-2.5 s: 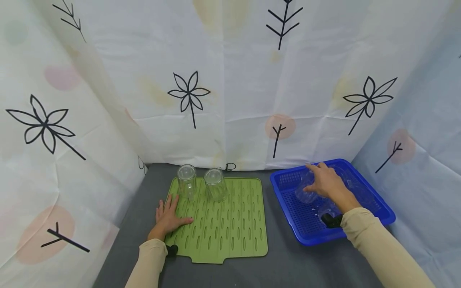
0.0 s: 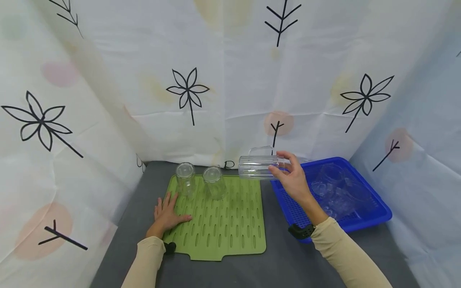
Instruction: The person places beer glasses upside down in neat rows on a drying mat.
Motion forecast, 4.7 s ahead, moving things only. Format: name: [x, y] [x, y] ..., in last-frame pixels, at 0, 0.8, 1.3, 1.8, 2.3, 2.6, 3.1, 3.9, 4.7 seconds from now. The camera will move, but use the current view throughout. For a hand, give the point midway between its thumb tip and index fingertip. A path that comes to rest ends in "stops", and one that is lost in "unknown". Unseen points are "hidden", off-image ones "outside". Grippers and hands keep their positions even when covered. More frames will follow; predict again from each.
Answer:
clear glass beer mug: [262, 167] [252, 170] [247, 172] [241, 177] [235, 177] [235, 178] [235, 178] [237, 176] [242, 177]
left hand: [182, 206] [171, 193] [178, 170] [210, 165] [222, 170] [224, 172] [229, 179] [233, 175] [247, 177]
right hand: [274, 160] [263, 164] [257, 166] [252, 170] [245, 172] [244, 172] [244, 172] [257, 174] [277, 173]

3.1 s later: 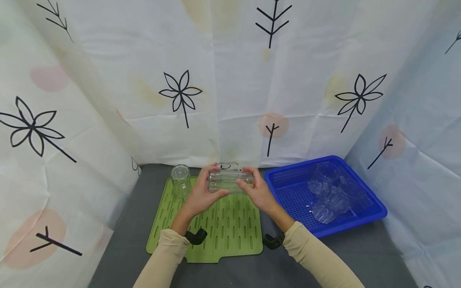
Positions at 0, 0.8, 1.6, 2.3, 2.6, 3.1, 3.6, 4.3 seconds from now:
clear glass beer mug: [230, 180] [232, 178] [237, 179] [239, 182] stops
left hand: [223, 181] [227, 177] [243, 179] [248, 180] [248, 182] [249, 180] [248, 177] [218, 172]
right hand: [238, 174] [252, 175] [272, 174] [294, 173] [299, 174] [303, 176] [309, 175] [325, 179]

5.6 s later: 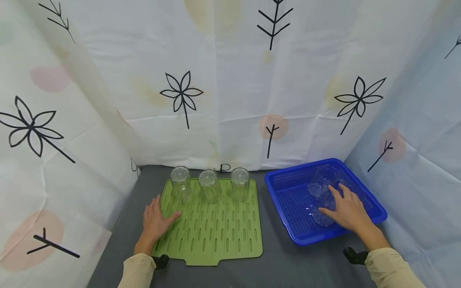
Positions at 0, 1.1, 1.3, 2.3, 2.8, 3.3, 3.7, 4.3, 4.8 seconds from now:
clear glass beer mug: [326, 212] [324, 214] [325, 214] [319, 216] [304, 216] [291, 204] [285, 194] [270, 192] [253, 200]
left hand: [166, 205] [169, 215] stops
right hand: [325, 199] [320, 202] [320, 203] [315, 204] [304, 203] [299, 193] [298, 185] [288, 183] [270, 190]

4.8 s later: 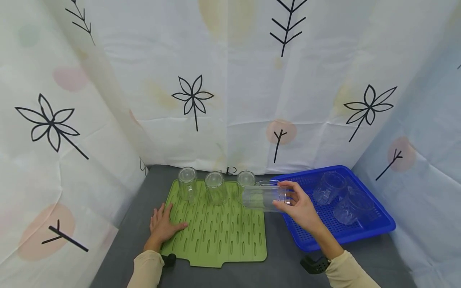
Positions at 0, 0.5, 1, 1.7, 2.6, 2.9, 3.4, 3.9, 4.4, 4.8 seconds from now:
clear glass beer mug: [266, 198] [251, 206] [236, 210] [217, 213] [197, 214] [193, 214] [193, 214] [191, 215] [183, 212] [174, 210]
left hand: [177, 215] [177, 215] [177, 215] [177, 215] [167, 199] [172, 196] [180, 201] [178, 200] [171, 198] [168, 198]
right hand: [277, 194] [260, 203] [244, 207] [225, 211] [206, 212] [203, 212] [201, 213] [201, 215] [212, 213] [234, 205]

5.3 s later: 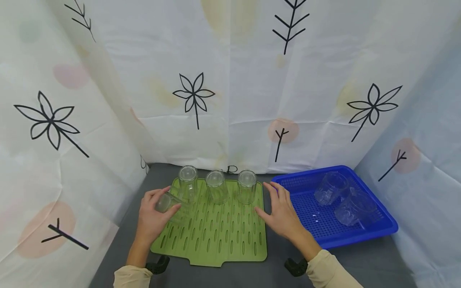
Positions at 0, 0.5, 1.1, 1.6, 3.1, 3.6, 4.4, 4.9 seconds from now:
clear glass beer mug: [172, 208] [173, 209] [179, 213] stops
left hand: [173, 199] [179, 201] [184, 204] [184, 203] [172, 222] stops
right hand: [259, 196] [273, 191] [279, 191] unknown

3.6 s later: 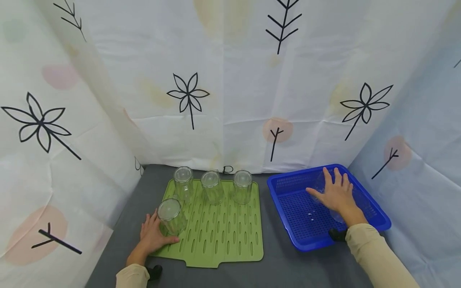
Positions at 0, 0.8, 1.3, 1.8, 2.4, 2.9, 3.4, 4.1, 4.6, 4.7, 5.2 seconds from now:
clear glass beer mug: [325, 187] [325, 187] [320, 189] [309, 193] [306, 193] [307, 192] [306, 188] [289, 184] [271, 189] [268, 190] [252, 195]
right hand: [316, 179] [322, 184] [316, 184] [309, 183] [304, 187] [307, 186] [308, 182] [301, 177] [284, 183] [280, 184] [263, 191]

